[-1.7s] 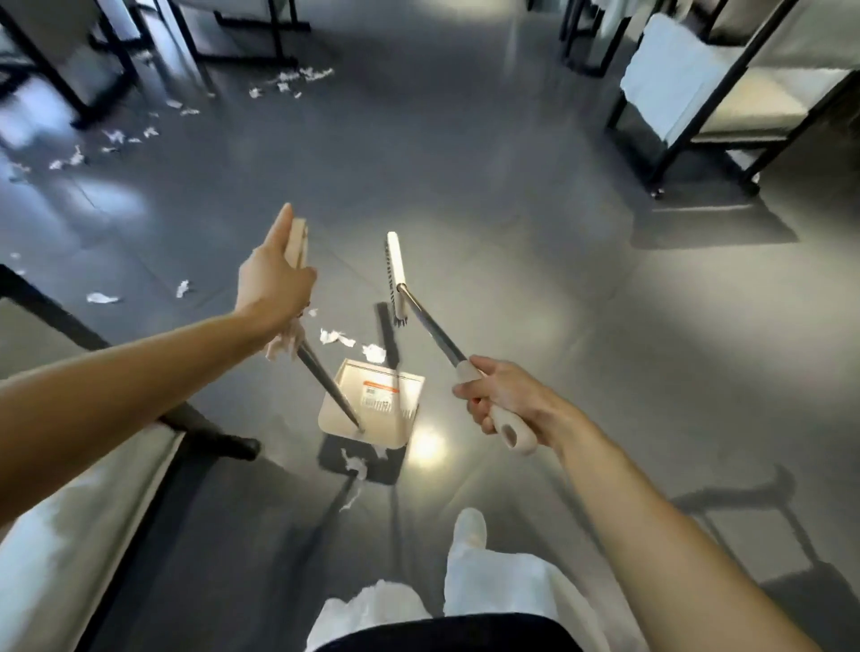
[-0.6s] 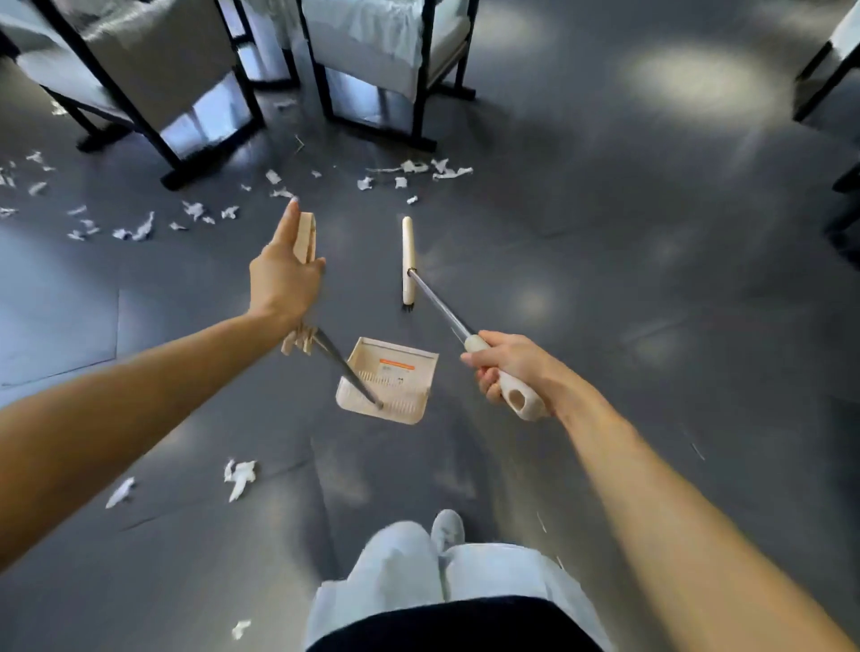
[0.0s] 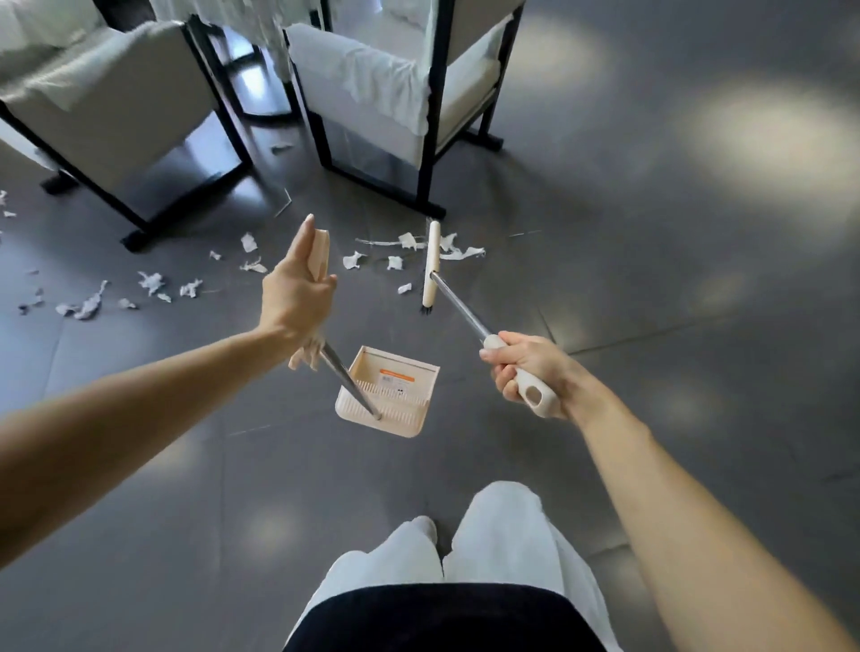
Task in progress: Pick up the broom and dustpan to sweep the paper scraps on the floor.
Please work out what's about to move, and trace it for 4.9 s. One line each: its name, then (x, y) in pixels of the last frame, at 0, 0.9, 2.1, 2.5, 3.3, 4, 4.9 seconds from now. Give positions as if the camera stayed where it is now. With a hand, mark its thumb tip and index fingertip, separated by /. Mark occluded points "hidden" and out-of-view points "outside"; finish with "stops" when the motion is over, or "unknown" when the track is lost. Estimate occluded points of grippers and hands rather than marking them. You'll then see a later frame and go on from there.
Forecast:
broom with metal shaft and white grip: (464, 309) (543, 138) (457, 112) (449, 116) (403, 124) (373, 71) (269, 111)
beige long-handled dustpan: (384, 393) (503, 160) (457, 158) (447, 142) (420, 148) (380, 128) (253, 123)
left hand: (328, 276)/(306, 211) (450, 126)/(432, 93) (409, 159)/(381, 131) (407, 148)/(379, 122) (371, 150)/(339, 131) (325, 125)/(292, 104) (203, 126)/(171, 96)
right hand: (478, 357)/(494, 345) (562, 154)/(559, 155) (489, 131)/(488, 125) (489, 122)/(480, 122) (444, 124)/(434, 125) (419, 72)/(406, 78) (302, 123)/(296, 122)

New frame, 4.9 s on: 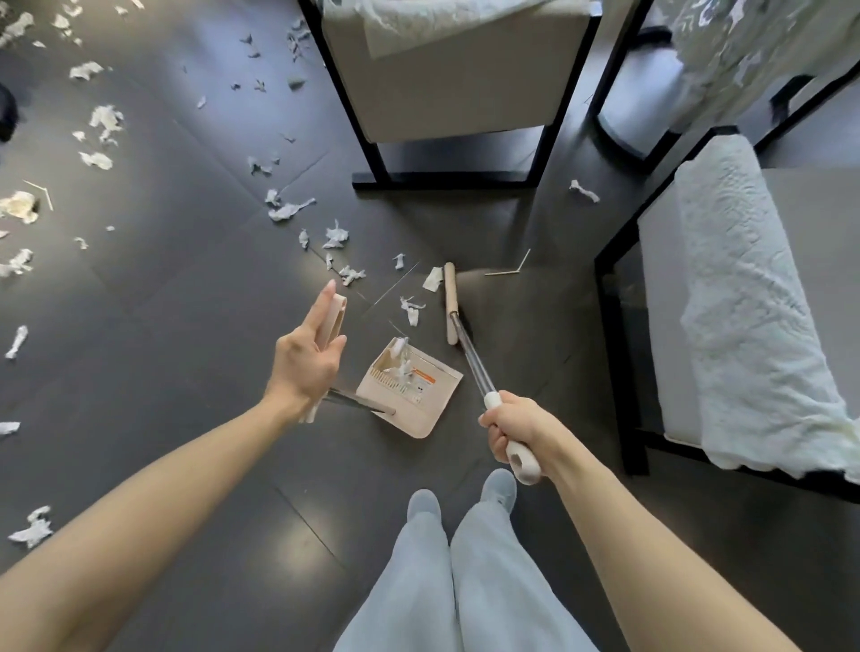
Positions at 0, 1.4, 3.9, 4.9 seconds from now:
broom with metal shaft and white grip: (472, 356) (671, 97) (222, 211) (179, 175)
beige long-handled dustpan: (406, 389) (559, 137) (101, 189) (103, 177)
small twisted paper scrap: (585, 191) (647, 40) hidden hidden
left hand: (341, 339)/(333, 277) (521, 77)/(526, 16) (72, 137)/(59, 74) (73, 120)/(74, 74)
right hand: (487, 425)/(482, 415) (670, 142)/(672, 135) (213, 244)/(204, 242) (166, 214)/(196, 216)

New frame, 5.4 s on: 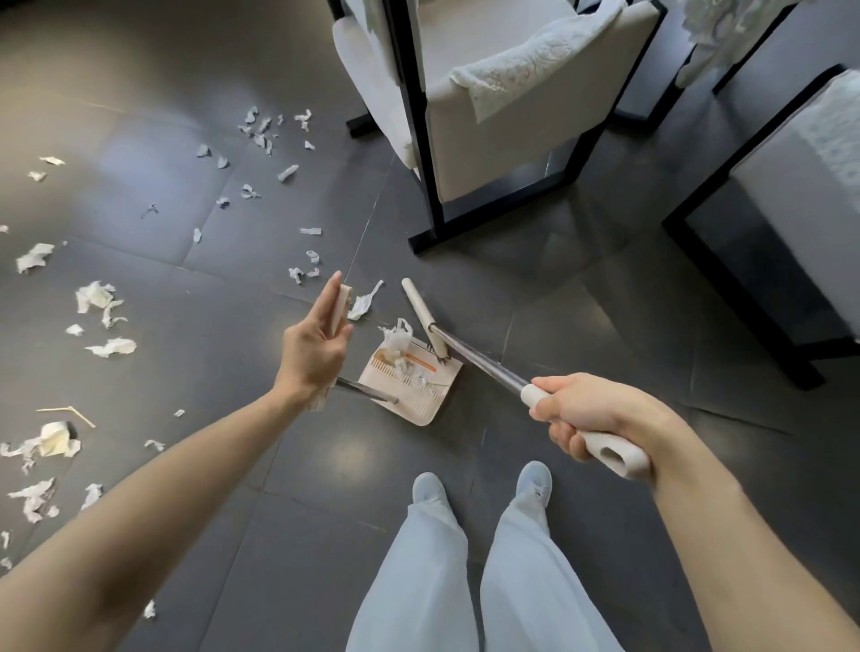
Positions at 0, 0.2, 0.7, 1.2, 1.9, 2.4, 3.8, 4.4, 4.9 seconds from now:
broom with metal shaft and white grip: (477, 358) (513, 360) (534, 444) (481, 388) (356, 373) (311, 248) (204, 189) (151, 142) (144, 219)
beige long-handled dustpan: (407, 379) (421, 400) (475, 456) (413, 472) (325, 411) (257, 338) (143, 218) (125, 209) (79, 296)
left hand: (347, 329)/(336, 277) (366, 347)/(358, 292) (433, 385)/(429, 331) (342, 425)/(313, 368) (257, 364)/(219, 312) (184, 302)/(136, 258) (75, 181)/(31, 142) (48, 197)/(0, 156) outside
right hand: (538, 410)/(525, 380) (569, 422)/(562, 388) (565, 503)/(558, 479) (532, 447)/(516, 421) (424, 409)/(397, 387) (368, 288)/(356, 287) (252, 211)/(239, 208) (200, 141)/(198, 139) (196, 234)/(193, 221)

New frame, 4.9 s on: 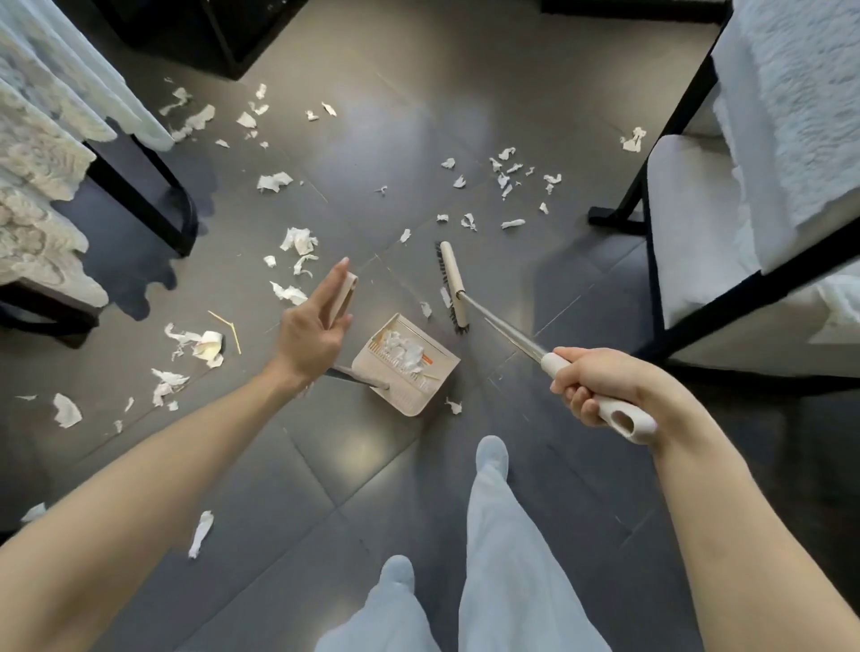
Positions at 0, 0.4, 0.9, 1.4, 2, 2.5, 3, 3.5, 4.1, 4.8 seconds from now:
broom with metal shaft and white grip: (503, 327) (482, 467) (430, 496) (481, 309) (480, 284) (464, 115) (469, 83) (401, 104) (491, 52) (564, 100)
beige long-handled dustpan: (403, 366) (346, 497) (359, 498) (386, 413) (433, 319) (401, 177) (376, 129) (362, 105) (420, 80) (512, 77)
left hand: (347, 313)/(335, 256) (313, 434)/(314, 374) (316, 419)/(308, 361) (316, 360)/(287, 309) (366, 252)/(346, 205) (343, 133)/(325, 82) (327, 83)/(324, 38) (329, 55)/(328, 6) (388, 39)/outside (496, 22)/outside
right hand: (559, 387)/(542, 351) (513, 559)/(511, 511) (458, 577)/(448, 538) (519, 360)/(506, 354) (544, 297)/(521, 301) (520, 139)/(501, 127) (496, 116)/(489, 122) (425, 124)/(426, 125) (518, 80)/(520, 80) (576, 140)/(568, 141)

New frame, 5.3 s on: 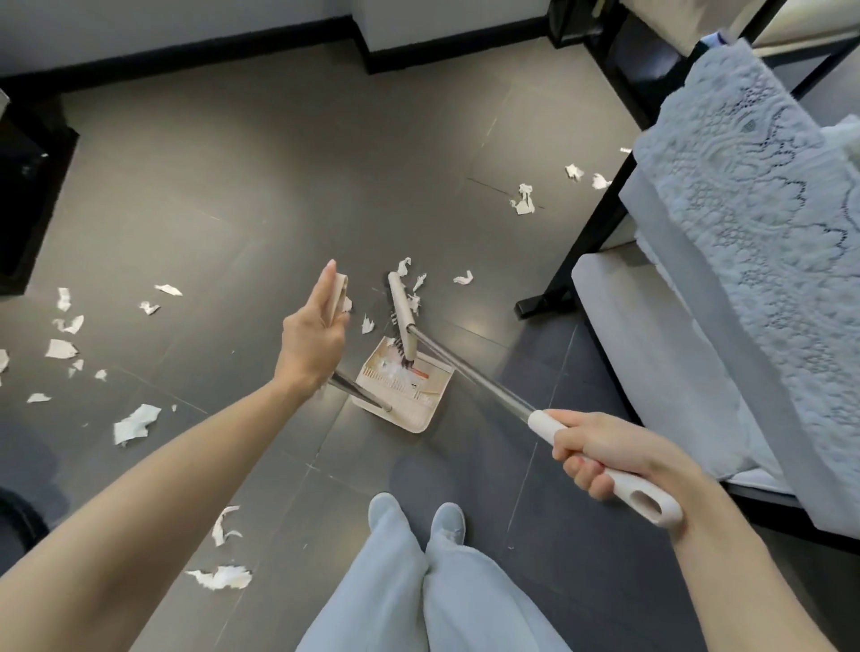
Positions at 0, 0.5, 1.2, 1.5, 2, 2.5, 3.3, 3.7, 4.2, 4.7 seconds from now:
broom with metal shaft and white grip: (470, 374) (481, 262) (391, 256) (355, 285) (342, 283) (252, 397) (197, 401) (80, 442) (198, 275) (434, 81)
beige long-handled dustpan: (400, 386) (347, 344) (339, 316) (319, 344) (246, 410) (87, 474) (49, 452) (58, 442) (177, 295) (356, 105)
left hand: (342, 315)/(328, 263) (283, 303)/(261, 246) (247, 310)/(219, 253) (208, 350)/(166, 300) (106, 427)/(57, 374) outside outside outside (88, 257)/(62, 198) (299, 55)/outside
right hand: (558, 455)/(524, 431) (518, 319)/(507, 313) (435, 286)/(425, 294) (408, 309)/(399, 314) (397, 327)/(387, 326) (272, 460)/(273, 439) (212, 475)/(233, 435) (127, 506)/(124, 472) (247, 347)/(239, 310) (443, 147)/(451, 130)

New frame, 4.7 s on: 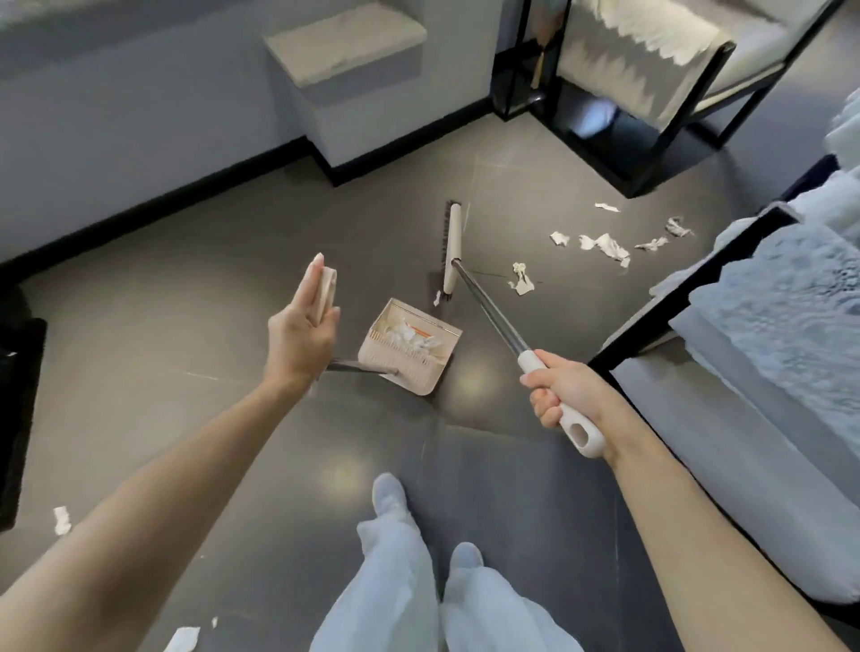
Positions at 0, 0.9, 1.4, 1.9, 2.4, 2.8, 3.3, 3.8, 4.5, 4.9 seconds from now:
broom with metal shaft and white grip: (489, 308) (568, 198) (565, 148) (647, 111) (746, 107) (690, 107) (671, 110) (645, 92) (639, 100) (614, 108)
beige long-handled dustpan: (407, 347) (497, 184) (516, 153) (566, 111) (637, 74) (622, 77) (584, 86) (586, 85) (591, 74) (579, 86)
large crumpled paper scrap: (610, 247) (610, 247) (610, 247) (610, 247) (610, 247) (610, 247) (610, 247) (559, 239) (552, 248) (531, 247)
small flat paper strip: (606, 207) (606, 207) (606, 207) (606, 207) (606, 207) (606, 207) (606, 207) (606, 207) (618, 86) hidden
left hand: (334, 311)/(318, 256) (482, 126)/(493, 93) (503, 106)/(510, 76) (554, 72)/(565, 39) (607, 48)/(625, 9) (590, 47)/(604, 15) (563, 55)/(576, 25) (561, 54)/(574, 23) (555, 55)/(571, 15) (565, 55)/(576, 22)
right hand: (522, 383)/(520, 353) (578, 243)/(585, 233) (590, 180)/(586, 174) (645, 146)/(656, 147) (746, 129)/(743, 134) (697, 129)/(691, 129) (672, 132)/(681, 138) (641, 119)/(642, 110) (649, 123)/(648, 128) (639, 131)/(628, 133)

